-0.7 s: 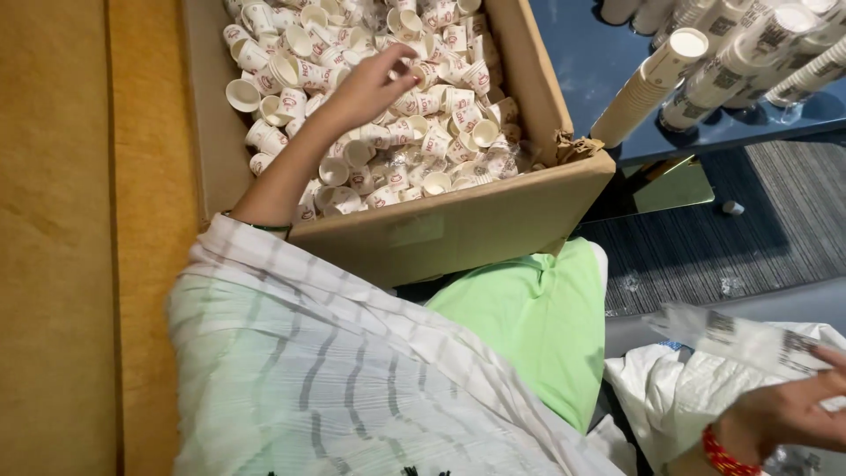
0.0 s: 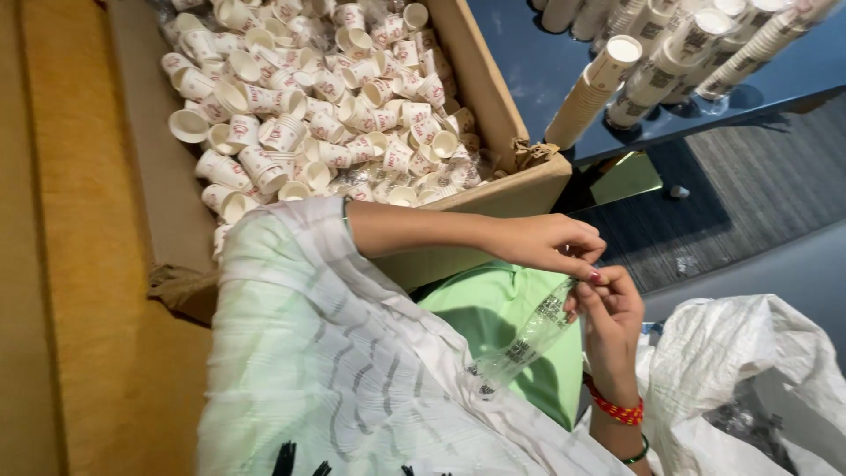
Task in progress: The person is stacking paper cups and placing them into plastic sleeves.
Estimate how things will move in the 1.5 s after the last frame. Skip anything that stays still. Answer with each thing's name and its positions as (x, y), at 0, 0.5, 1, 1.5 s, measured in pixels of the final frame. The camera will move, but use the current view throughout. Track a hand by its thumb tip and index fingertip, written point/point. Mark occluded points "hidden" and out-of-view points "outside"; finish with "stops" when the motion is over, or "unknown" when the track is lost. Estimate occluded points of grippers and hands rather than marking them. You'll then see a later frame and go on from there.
clear printed plastic sleeve: (529, 337) (538, 294) (600, 50) (605, 38)
left hand: (594, 276)/(569, 263) (586, 193)/(564, 204) (577, 15)/(569, 47) (579, 14)/(568, 23)
right hand: (585, 283)/(587, 279) (570, 243)/(569, 237) (652, 31)/(651, 46) (639, 55)/(627, 58)

